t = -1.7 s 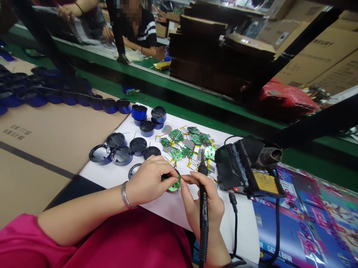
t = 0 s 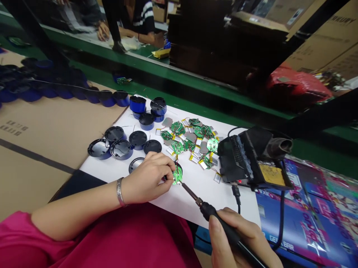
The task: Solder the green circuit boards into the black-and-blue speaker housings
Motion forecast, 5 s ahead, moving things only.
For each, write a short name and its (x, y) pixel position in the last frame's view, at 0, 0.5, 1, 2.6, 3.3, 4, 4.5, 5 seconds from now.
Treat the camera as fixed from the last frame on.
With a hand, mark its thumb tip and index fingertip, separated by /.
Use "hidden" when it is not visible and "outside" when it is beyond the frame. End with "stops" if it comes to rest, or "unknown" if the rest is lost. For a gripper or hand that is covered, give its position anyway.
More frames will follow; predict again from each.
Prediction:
black soldering iron: hidden (208, 227) (207, 223) hidden (190, 195) (189, 198) (189, 197) (220, 195)

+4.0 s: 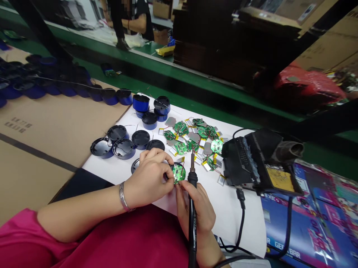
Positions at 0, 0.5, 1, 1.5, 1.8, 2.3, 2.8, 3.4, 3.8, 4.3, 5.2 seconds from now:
black soldering iron: (192, 201) (192, 200) (226, 199) (231, 195) (228, 193) (223, 192) (217, 193) (224, 187) (198, 196) (193, 199) (204, 190)
black-and-blue speaker housing: (177, 173) (179, 174) (179, 175) (178, 175) (176, 174) (174, 173) (172, 174) (171, 173) (170, 174) (173, 176) (197, 95)
left hand: (170, 176)/(171, 183) (171, 176)/(172, 182) (169, 173)/(169, 181) (169, 173)/(170, 181) (169, 174)/(170, 181) (169, 175)/(169, 181) (169, 173)/(168, 180) (169, 174)/(168, 181) (171, 174)/(169, 182) (177, 184)/(175, 174) (200, 98)/(198, 91)
right hand: (180, 188)/(182, 183) (180, 190)/(182, 185) (209, 188)/(219, 174) (210, 183)/(216, 189) (205, 182)/(212, 187) (200, 182)/(209, 189) (192, 182)/(198, 189) (212, 179)/(214, 171) (188, 184)/(182, 175) (185, 187)/(182, 179) (195, 184)/(198, 178)

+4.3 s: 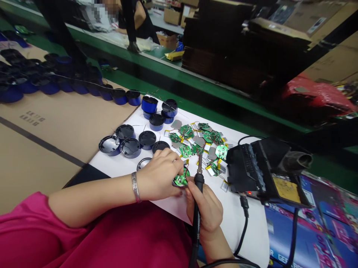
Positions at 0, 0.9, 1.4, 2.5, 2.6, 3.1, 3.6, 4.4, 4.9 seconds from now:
black soldering iron: (197, 203) (208, 194) (212, 195) (251, 222) (249, 215) (240, 200) (237, 204) (226, 203) (228, 202)
black-and-blue speaker housing: (181, 178) (205, 100) (201, 96) stops
black-and-blue speaker housing: (143, 165) (143, 165) (143, 165) (143, 165) (143, 165) (143, 165) (188, 178) stops
round green circuit board: hidden hidden hidden hidden hidden (213, 167) (215, 170) (192, 183) (193, 183)
left hand: (181, 187)/(179, 176) (207, 103)/(205, 96) (193, 130)/(188, 118) (190, 137)/(183, 134) (188, 138)/(184, 136) (196, 160)/(199, 165) (192, 187)/(192, 186) (195, 179)/(199, 182) (195, 180)/(199, 183)
right hand: (189, 190)/(187, 181) (199, 188)/(203, 182) (201, 189)/(205, 182) (235, 203)/(238, 193) (234, 198)/(237, 187) (218, 178)/(231, 168) (217, 178)/(231, 172) (204, 185)/(211, 180) (207, 183)/(214, 176)

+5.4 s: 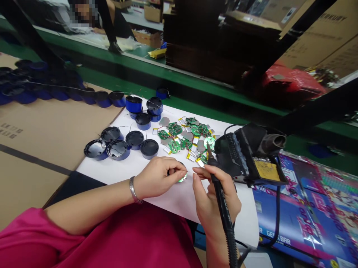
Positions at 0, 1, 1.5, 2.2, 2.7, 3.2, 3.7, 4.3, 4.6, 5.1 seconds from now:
black soldering iron: (218, 190) (214, 192) (234, 211) (211, 220) (207, 217) (203, 220) (203, 208) (203, 195) (197, 196) (196, 196)
left hand: (185, 172)/(187, 176) (186, 173)/(186, 176) (176, 176)/(177, 181) (175, 175)/(176, 181) (175, 175)/(175, 180) (175, 175)/(175, 181) (175, 175)/(175, 181) (176, 175)/(176, 180) (175, 176)/(176, 181) (171, 176)/(172, 180)
right hand: (195, 176)/(204, 167) (194, 176)/(200, 169) (226, 201)/(232, 198) (200, 216)/(207, 216) (197, 213)/(202, 213) (192, 210)/(197, 211) unknown

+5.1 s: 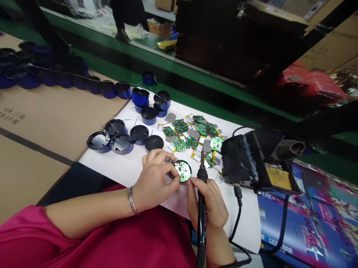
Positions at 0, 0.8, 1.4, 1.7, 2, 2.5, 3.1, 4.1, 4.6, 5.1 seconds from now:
black soldering iron: (202, 199) (232, 193) (227, 191) (227, 191) (225, 194) (223, 197) (232, 188) (208, 198) (214, 192) (212, 188)
black-and-blue speaker housing: (182, 171) (180, 171) (178, 171) (178, 172) (178, 172) (177, 172) (177, 172) (188, 175) (221, 112) (205, 88)
round green circuit board: (183, 171) (184, 171) (184, 171) (183, 172) (184, 171) (184, 171) (184, 172) (184, 172) (206, 116) hidden
left hand: (176, 176)/(176, 180) (177, 177)/(178, 182) (177, 177)/(178, 182) (177, 177)/(178, 182) (177, 176)/(179, 182) (177, 176)/(179, 181) (177, 176)/(179, 182) (182, 181)/(177, 180) (199, 126)/(193, 124) (206, 91)/(203, 85)
right hand: (192, 184)/(192, 180) (216, 185)/(221, 188) (210, 184)/(216, 187) (210, 185)/(215, 188) (208, 186)/(214, 189) (207, 190)/(213, 193) (216, 179)/(220, 175) (196, 184)/(198, 177) (204, 189)/(209, 181) (206, 184)/(208, 179)

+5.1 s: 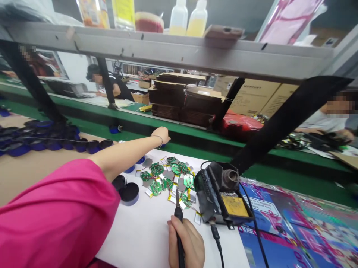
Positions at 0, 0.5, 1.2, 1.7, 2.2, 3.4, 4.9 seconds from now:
black soldering iron: (179, 229) (180, 233) (194, 241) (188, 230) (194, 235) (178, 236) (181, 229)
black-and-blue speaker housing: (167, 139) (148, 144) stops
black-and-blue speaker housing: (129, 194) (130, 193) (151, 222) stops
round green circuit board: (145, 176) (145, 176) (150, 181) (154, 186) (171, 204) (155, 224) (154, 224)
left hand: (172, 139)/(169, 135) (130, 204)/(139, 179) (144, 182)/(151, 176) (154, 180)/(150, 184) (158, 198)/(153, 197) (159, 220)/(163, 223) (159, 217)/(163, 222)
right hand: (175, 227)/(172, 220) (175, 229)/(173, 221) (185, 238)/(185, 229) (177, 221)/(178, 208) (176, 215)/(183, 208) (164, 222)/(166, 213) (165, 217)/(170, 208)

